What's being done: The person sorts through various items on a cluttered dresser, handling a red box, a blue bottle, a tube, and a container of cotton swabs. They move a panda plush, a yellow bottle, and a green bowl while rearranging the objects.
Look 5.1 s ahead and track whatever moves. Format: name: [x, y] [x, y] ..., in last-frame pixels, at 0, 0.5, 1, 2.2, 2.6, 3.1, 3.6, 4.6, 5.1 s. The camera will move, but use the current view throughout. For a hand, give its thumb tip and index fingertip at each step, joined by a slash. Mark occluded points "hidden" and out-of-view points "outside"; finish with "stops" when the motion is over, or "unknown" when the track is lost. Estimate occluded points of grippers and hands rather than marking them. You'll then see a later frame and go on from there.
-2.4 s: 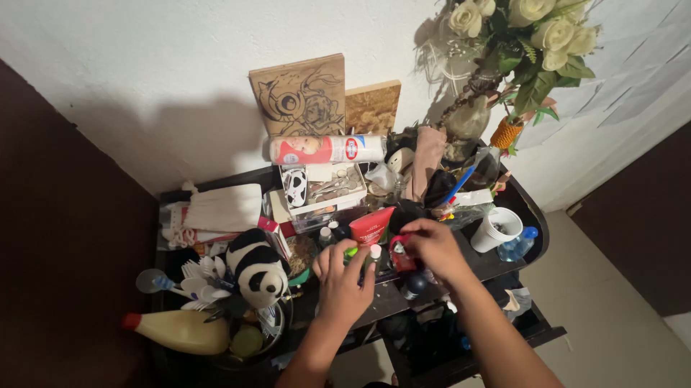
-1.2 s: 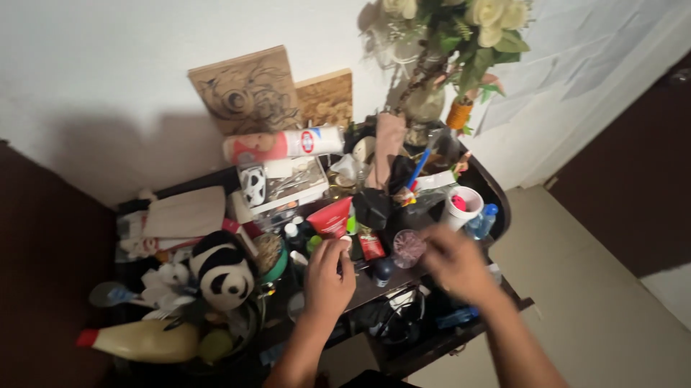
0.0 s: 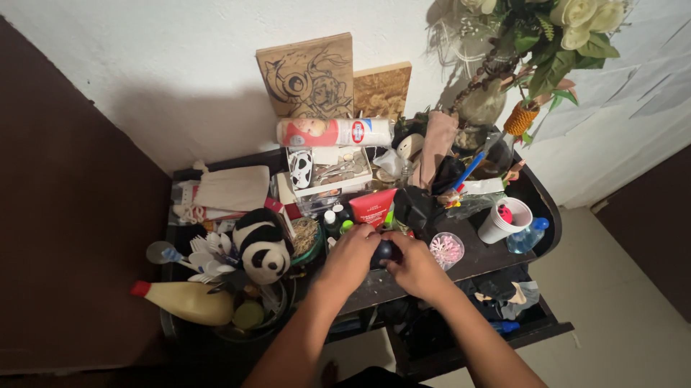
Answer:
small red box: hidden hidden hidden [459, 250] [567, 205] [581, 217] [561, 233] [541, 237] [531, 239]
white foam cup: [504, 220] [504, 220] [504, 220] [504, 220] [512, 224] [516, 211] [511, 207] stops
clear blue bottle with blue cap: [527, 236] [527, 236] [527, 236] [527, 236] [527, 236] [527, 236] [527, 236] [551, 246] [488, 228]
dark navy round-topped bottle: [383, 251] [382, 249] hidden hidden [366, 254] stops
left hand: [371, 245]/[375, 240] [373, 264]/[377, 234] [372, 260]/[376, 237] [441, 251]/[437, 225] [504, 254]/[501, 232] [519, 226]/[512, 195] [509, 224]/[498, 207] [572, 260]/[542, 222] [511, 243]/[492, 218]
right hand: [385, 264]/[382, 238] [394, 253]/[387, 235] [393, 250]/[398, 238] [465, 258]/[475, 236] [574, 212]/[592, 198] [593, 223]/[604, 211] [573, 235]/[580, 225] [527, 271]/[536, 262] [534, 244]/[553, 238]

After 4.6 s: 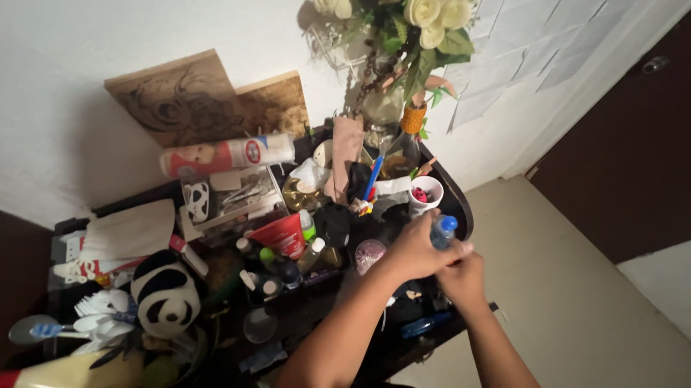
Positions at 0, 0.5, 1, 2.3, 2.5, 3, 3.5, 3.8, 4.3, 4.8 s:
clear blue bottle with blue cap: [443, 232] [382, 228] [377, 242] [356, 254] [377, 257] [321, 248] [288, 264] [285, 273] hidden hidden
black cloth pouch: [333, 223] [333, 223] [333, 223] [333, 223] [333, 223] [333, 223] [333, 223] [333, 223] [333, 223] [318, 222]
small clear bottle with white cap: [312, 253] [312, 253] [312, 253] [312, 253] [312, 253] [304, 254] [291, 256] [281, 258] [230, 281] [161, 310]
left hand: [459, 242]/[433, 209] [403, 238]/[388, 216] [397, 250]/[388, 231] [364, 273]/[348, 237] [379, 285]/[364, 234] [278, 269]/[276, 257] [288, 277]/[278, 251] [291, 277]/[284, 249] [284, 281]/[282, 253] [285, 277]/[280, 254]
right hand: [433, 258]/[440, 247] [435, 231]/[449, 222] [427, 235]/[442, 223] [372, 280]/[390, 233] [375, 262]/[385, 236] [328, 254]/[335, 233] [299, 274]/[296, 252] [319, 249]/[310, 234] [301, 264]/[292, 247] [315, 245]/[323, 214]

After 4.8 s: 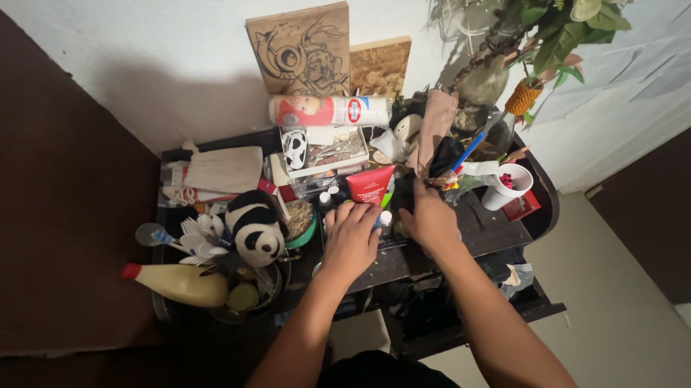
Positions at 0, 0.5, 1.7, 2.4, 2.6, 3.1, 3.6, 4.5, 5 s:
black cloth pouch: [408, 190] [430, 145] stops
round greenish glass bottle: hidden [400, 222] [399, 226] [386, 222] [383, 222] [377, 215] [375, 213] [384, 219] [382, 226]
slim purple tube with gold cap: hidden hidden hidden hidden hidden hidden hidden [411, 223] [431, 191]
left hand: [380, 232]/[381, 209] [379, 233]/[381, 209] [378, 232]/[379, 209] [392, 227]/[385, 200] [386, 221]/[379, 193] [378, 220]/[368, 191] [379, 218]/[368, 191] [385, 222]/[387, 198] [381, 234]/[387, 209]
right hand: [404, 211]/[418, 182] [421, 180]/[423, 161] [404, 223]/[408, 199] [419, 227]/[408, 214] [403, 238]/[395, 225] [387, 242]/[396, 224] [395, 235]/[397, 222] [422, 219]/[418, 208] [473, 211]/[480, 208]

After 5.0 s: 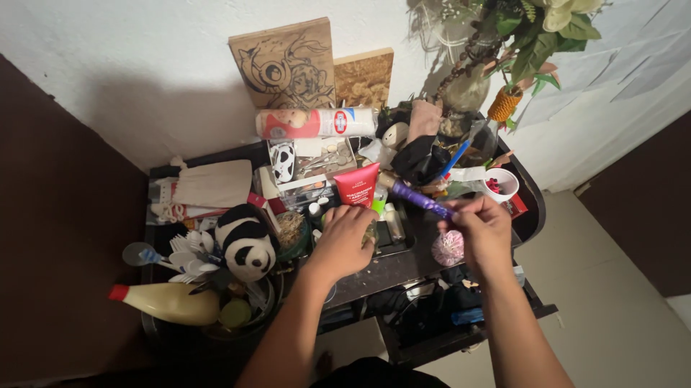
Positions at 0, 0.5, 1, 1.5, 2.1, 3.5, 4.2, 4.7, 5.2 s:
slim purple tube with gold cap: [417, 198] [396, 198] [341, 194] [356, 215] hidden [354, 214] stops
left hand: [369, 243]/[374, 218] [350, 216]/[351, 194] [351, 199]/[344, 188] [369, 221]/[358, 210] [356, 220]/[363, 195] [357, 227]/[360, 192] [341, 228]/[343, 198] [303, 258]/[299, 243] [140, 294]/[98, 281]
right hand: [459, 216]/[464, 213] [401, 224]/[393, 207] [387, 207]/[377, 186] [389, 213]/[391, 207] [383, 230]/[391, 207] [397, 238]/[387, 216] [401, 254]/[405, 230] [322, 267]/[315, 246] [288, 284]/[276, 267]

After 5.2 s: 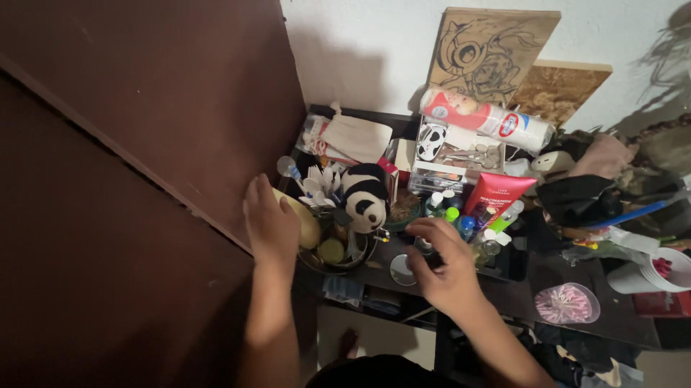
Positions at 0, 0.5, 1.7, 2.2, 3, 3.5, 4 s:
black cloth pouch: [577, 198] [577, 198] [577, 198] [577, 198] [577, 198] [585, 200] [568, 210]
round tub of pink cotton swabs: [566, 304] [566, 304] [551, 307] [523, 263] [503, 262] [518, 268] [523, 309]
black holder with blue toothbrush and pens: [599, 224] [599, 224] [599, 224] [599, 224] [599, 231] [613, 234] [589, 247]
left hand: [282, 199]/[262, 174] [277, 200]/[266, 178] [500, 272]/[509, 249] [495, 262]/[505, 242] [505, 299]/[522, 273] [512, 300]/[532, 287] [518, 342]/[536, 329]
right hand: [412, 250]/[411, 230] [403, 270]/[402, 252] [546, 311]/[574, 284] [527, 279]/[552, 240] [556, 257]/[574, 237] [570, 255]/[591, 246] [543, 263]/[569, 264]

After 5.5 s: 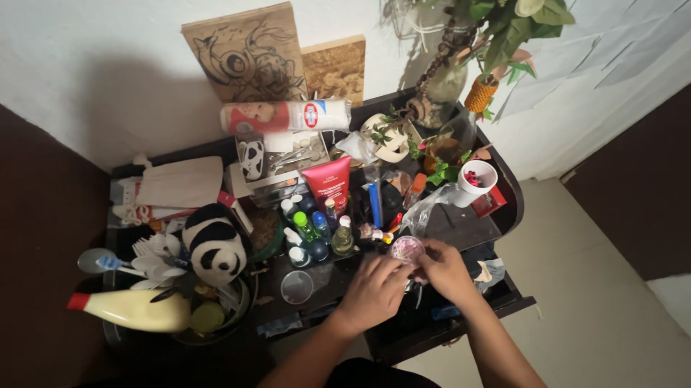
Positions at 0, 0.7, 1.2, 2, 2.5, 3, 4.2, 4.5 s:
clear perfume bottle with orange cap: [416, 189] [418, 190] [444, 203] [394, 275] [385, 260] [364, 261] [230, 274] [240, 264]
long dusty-pink pouch: [399, 182] [399, 182] [399, 182] [407, 172] [411, 165] [455, 149] [262, 240] [342, 194]
left hand: [403, 285]/[408, 267] [397, 277]/[391, 266] [397, 276]/[395, 254] [409, 287]/[394, 254] [402, 270]/[400, 254] [389, 264]/[390, 250] [224, 261]/[231, 249] [235, 255]/[243, 245]
right hand: [420, 257]/[411, 248] [413, 191]/[416, 171] [454, 208]/[461, 190] [404, 202]/[394, 169] [436, 170]/[440, 165] [475, 164]/[458, 161] [279, 253]/[280, 229] [375, 200]/[384, 187]

